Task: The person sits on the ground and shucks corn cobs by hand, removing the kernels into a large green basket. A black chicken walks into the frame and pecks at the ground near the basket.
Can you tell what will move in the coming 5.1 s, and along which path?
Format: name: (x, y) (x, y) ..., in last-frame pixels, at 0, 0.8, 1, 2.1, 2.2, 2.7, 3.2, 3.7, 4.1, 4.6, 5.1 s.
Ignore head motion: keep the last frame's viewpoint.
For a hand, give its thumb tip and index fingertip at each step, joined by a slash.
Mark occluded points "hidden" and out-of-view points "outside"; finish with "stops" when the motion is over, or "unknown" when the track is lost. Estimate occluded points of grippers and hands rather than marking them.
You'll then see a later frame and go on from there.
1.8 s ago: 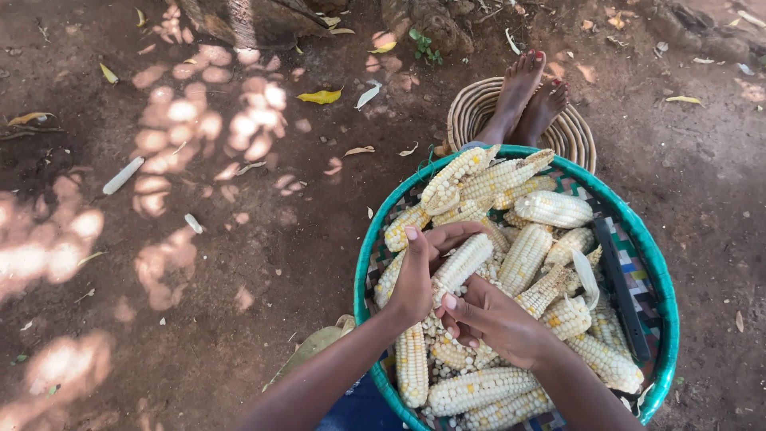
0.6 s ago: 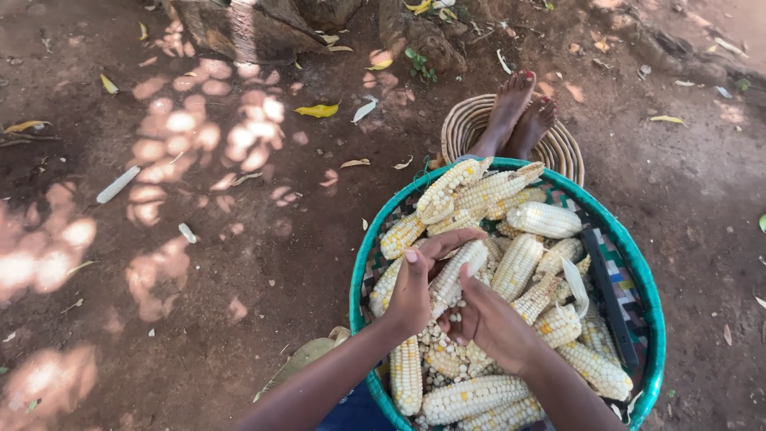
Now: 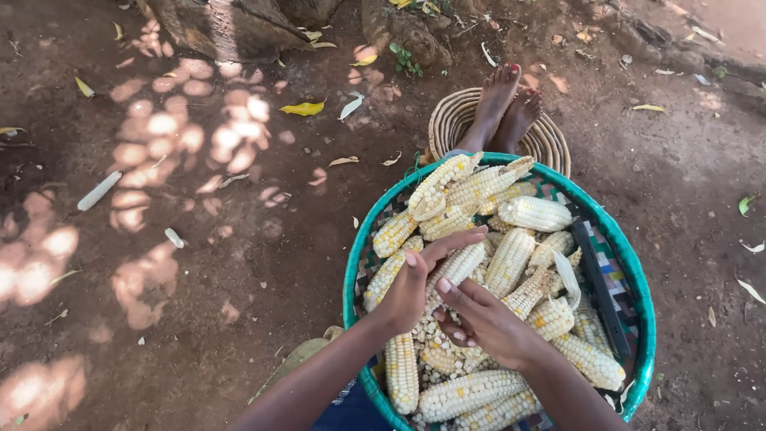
left hand: (411, 259)/(486, 240) (407, 240)/(486, 266) (397, 226)/(473, 275) (397, 232)/(479, 266) (397, 231)/(479, 271) (401, 240)/(488, 262) (413, 243)/(497, 262) (397, 226)/(488, 253) (406, 229)/(487, 255) (405, 236)/(486, 255) (406, 245)/(486, 255)
right hand: (443, 285)/(446, 305) (444, 292)/(436, 319) (437, 305)/(435, 320) (455, 271)/(423, 278) (452, 276)/(431, 297) (480, 262)/(461, 325) (462, 279)/(459, 324) (447, 302)/(460, 331) (450, 285)/(457, 316) (468, 266)/(449, 315) (475, 264)/(450, 320)

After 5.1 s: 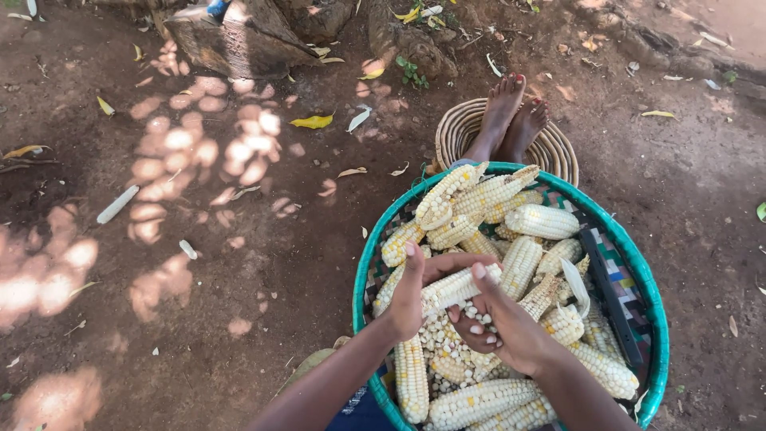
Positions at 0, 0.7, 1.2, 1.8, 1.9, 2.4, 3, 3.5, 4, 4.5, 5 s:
partly shelled white corn cob: (458, 287) (460, 289) (457, 288) (459, 293) (462, 294) (457, 289) (460, 281) (446, 269) (449, 270) (452, 265) (452, 265)
left hand: (410, 252)/(490, 261) (408, 247)/(494, 263) (406, 249)/(491, 260) (408, 252)/(494, 265) (411, 253)/(496, 266) (406, 248)/(491, 259) (424, 262)/(482, 248) (420, 269)/(461, 231) (429, 276)/(464, 232) (438, 285)/(466, 234) (436, 276)/(466, 235)
right hand: (479, 271)/(456, 327) (474, 277)/(453, 328) (480, 277)/(451, 326) (516, 265)/(454, 337) (528, 257)/(456, 331) (473, 285)/(448, 325) (453, 294)/(446, 303) (446, 300)/(456, 320) (454, 306)/(463, 320) (449, 297)/(445, 318) (452, 300)/(457, 318)

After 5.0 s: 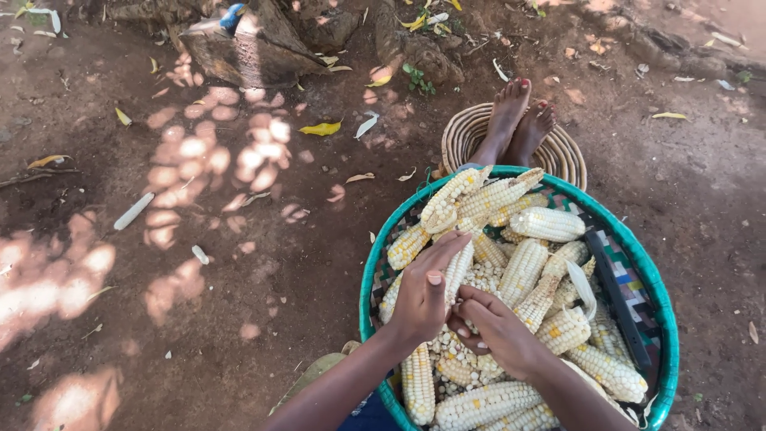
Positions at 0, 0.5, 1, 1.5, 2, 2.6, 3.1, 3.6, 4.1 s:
partly shelled white corn cob: (456, 267) (457, 274) (466, 279) (462, 280) (459, 281) (470, 285) (458, 278) (470, 285) (472, 291)
left hand: (438, 277)/(470, 237) (438, 276)/(473, 238) (440, 283)/(486, 248) (435, 273)/(486, 247) (431, 271)/(485, 246) (447, 281)/(492, 252) (416, 252)/(484, 247) (442, 281)/(497, 259) (450, 301)/(495, 258)
right hand: (457, 302)/(462, 320) (461, 306)/(467, 318) (457, 295)/(443, 315) (457, 294)/(441, 314) (459, 296)/(441, 317) (469, 288)/(462, 320) (456, 305)/(463, 327) (472, 287)/(443, 306) (498, 273)/(456, 284)

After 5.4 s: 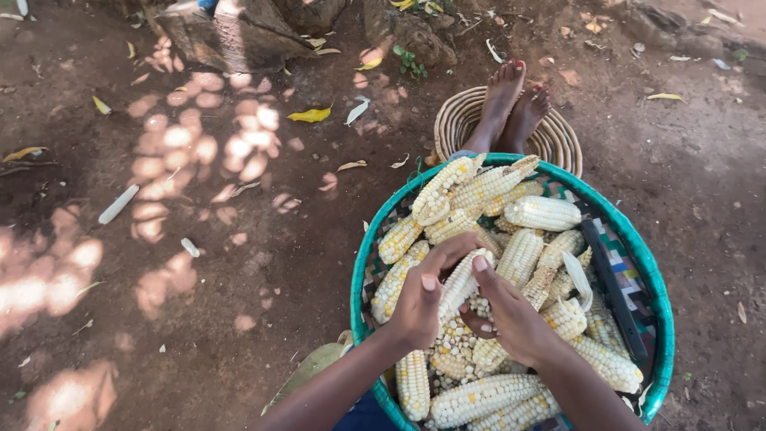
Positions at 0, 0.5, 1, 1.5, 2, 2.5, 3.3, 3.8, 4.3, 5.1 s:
partly shelled white corn cob: (461, 284) (442, 272) (453, 287) (469, 287) (453, 279) (467, 281) (468, 286) (468, 278) (468, 281) (458, 279)
left hand: (430, 281)/(474, 235) (384, 231)/(465, 227) (420, 273)/(476, 241) (453, 308)/(487, 251) (410, 270)/(469, 231) (438, 290)/(477, 225) (471, 333)/(480, 243) (461, 327)/(473, 244) (461, 324)/(481, 246) (427, 284)/(480, 242)
right hand: (479, 260)/(452, 290) (460, 289)/(447, 299) (481, 261)/(444, 264) (506, 256)/(458, 273) (493, 257)/(460, 275) (506, 246)/(471, 243) (498, 253)/(493, 237) (476, 284)/(473, 278) (480, 272)/(478, 241) (477, 264)/(451, 256)

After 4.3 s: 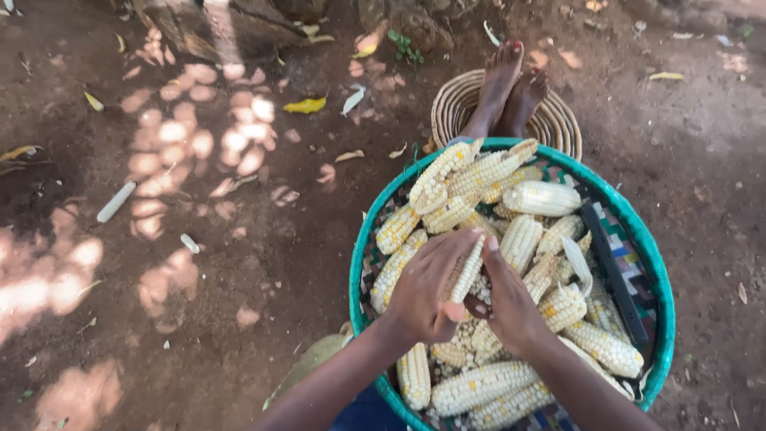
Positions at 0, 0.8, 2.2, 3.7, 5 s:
partly shelled white corn cob: (466, 271) (456, 269) (444, 267) (466, 288) (465, 284)
left hand: (458, 314)/(479, 235) (424, 275)/(477, 232) (379, 226)/(474, 237) (414, 245)/(497, 262) (413, 245)/(494, 258)
right hand: (478, 262)/(476, 231) (475, 253)/(449, 246) (450, 286)/(465, 315) (450, 282)/(452, 322) (440, 301)/(438, 322)

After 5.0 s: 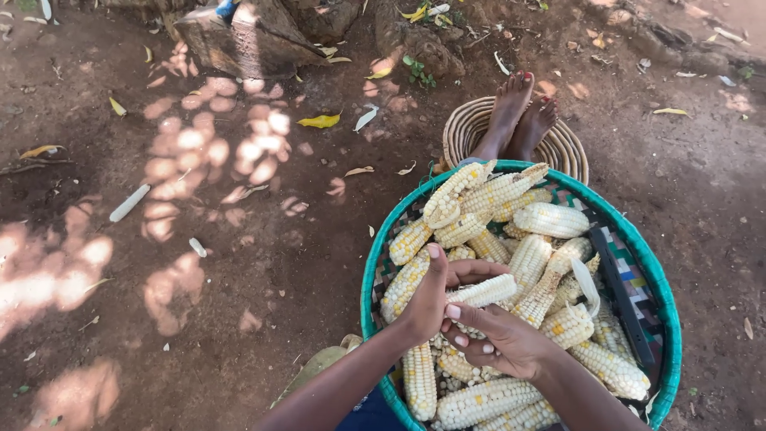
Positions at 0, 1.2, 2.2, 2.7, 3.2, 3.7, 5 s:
partly shelled white corn cob: (478, 295) (473, 284) (446, 257) (431, 251) (443, 242) (466, 249) (444, 280)
left hand: (431, 252)/(507, 270) (431, 252)/(495, 258) (395, 253)/(449, 211) (393, 259)/(409, 201) (435, 251)/(412, 201) (468, 260)/(413, 200) (394, 224)/(415, 273)
right hand: (451, 311)/(447, 332) (454, 307)/(448, 327) (462, 274)/(455, 318) (465, 281)/(439, 294) (473, 279)/(455, 276) (501, 255)/(488, 304) (474, 279)/(478, 320)

